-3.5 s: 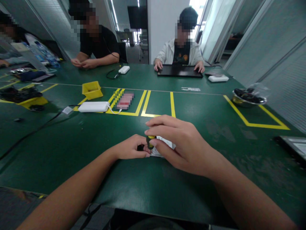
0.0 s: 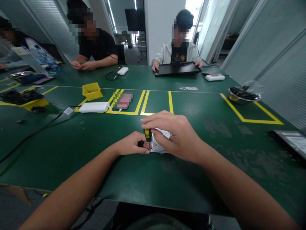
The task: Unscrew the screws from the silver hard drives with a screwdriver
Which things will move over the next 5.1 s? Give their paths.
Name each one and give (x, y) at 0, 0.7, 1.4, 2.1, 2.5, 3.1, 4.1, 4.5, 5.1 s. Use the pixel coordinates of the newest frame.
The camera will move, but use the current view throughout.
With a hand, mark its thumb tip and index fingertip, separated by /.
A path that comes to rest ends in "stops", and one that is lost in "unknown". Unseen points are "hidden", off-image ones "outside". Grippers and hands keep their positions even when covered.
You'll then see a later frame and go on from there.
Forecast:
right hand: (156, 130)/(143, 130) (154, 133)/(144, 132) (150, 137)/(145, 134) (146, 137)/(145, 132) (150, 135)/(147, 133) (150, 136)/(146, 132) (155, 132)/(145, 135) (152, 132)/(147, 131) (151, 134)/(148, 135)

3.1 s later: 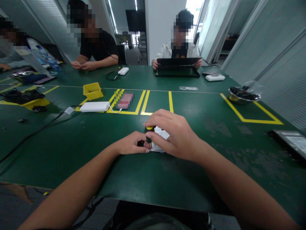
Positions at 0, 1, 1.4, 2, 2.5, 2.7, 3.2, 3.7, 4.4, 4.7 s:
right hand: (150, 134)/(146, 130) (155, 130)/(145, 133) (152, 130)/(147, 129) (151, 132)/(148, 133) (150, 133)/(146, 133) (151, 130)/(149, 133) (152, 131)/(147, 130) (152, 133)/(144, 132) (158, 135)/(141, 129) (153, 134)/(143, 129)

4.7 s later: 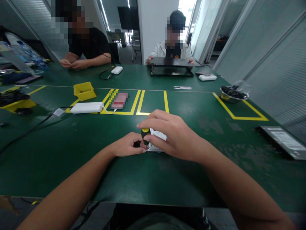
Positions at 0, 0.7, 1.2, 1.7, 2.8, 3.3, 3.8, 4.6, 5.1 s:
black and yellow screwdriver: (146, 137) (149, 138) (149, 142) (142, 134) (146, 134) (147, 134) (148, 133) (192, 125) (189, 122)
right hand: (149, 135)/(139, 130) (144, 141)/(145, 139) (151, 131)/(146, 124) (148, 132)/(136, 125) (141, 135)/(148, 128) (138, 135)/(148, 129) (136, 133)/(148, 128) (191, 126)/(198, 126) (189, 126)/(193, 125)

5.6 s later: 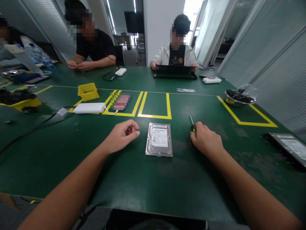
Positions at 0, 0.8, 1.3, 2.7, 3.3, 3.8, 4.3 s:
right hand: (192, 132)/(197, 131) (190, 133)/(195, 132) (182, 141)/(184, 140) (179, 146)/(178, 143) (174, 158)/(170, 154) (177, 155)/(174, 153) (180, 152)/(178, 150)

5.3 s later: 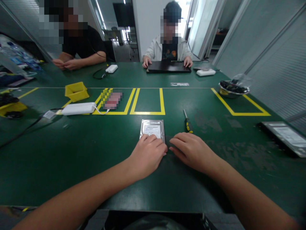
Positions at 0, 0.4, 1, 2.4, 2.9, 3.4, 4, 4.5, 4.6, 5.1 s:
black and yellow screwdriver: (187, 123) (187, 123) (187, 123) (187, 123) (187, 123) (186, 122) (196, 119) (192, 129) (189, 132) (185, 136)
left hand: (166, 152)/(163, 153) (166, 152)/(163, 154) (165, 152)/(164, 153) (164, 153)/(164, 153) (164, 153)/(163, 152) (161, 154)/(160, 152) (158, 153)/(160, 153) (159, 156)/(162, 153) stops
right hand: (172, 148)/(171, 145) (173, 148)/(171, 145) (172, 148)/(170, 145) (172, 147)/(171, 144) (181, 135)/(182, 131) (186, 132)/(187, 127) (189, 121)/(191, 115) (201, 122)/(196, 116) (197, 125)/(194, 120) (188, 131)/(186, 126)

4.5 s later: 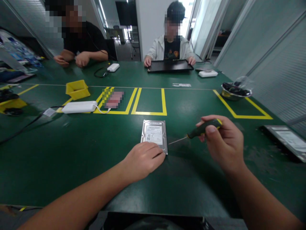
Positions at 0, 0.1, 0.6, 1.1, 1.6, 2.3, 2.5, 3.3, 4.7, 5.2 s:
black and yellow screwdriver: (197, 132) (194, 135) (189, 138) (189, 139) (190, 140) (184, 141) (181, 142) (180, 139) (178, 139) (175, 145)
right hand: (207, 126)/(202, 119) (203, 128)/(200, 123) (193, 134)/(191, 128) (193, 135)/(190, 129) (193, 138)/(189, 129) (185, 147)/(181, 132) (183, 147)/(176, 136) (184, 136)/(178, 128) (184, 135)/(175, 129) (180, 146)/(167, 139)

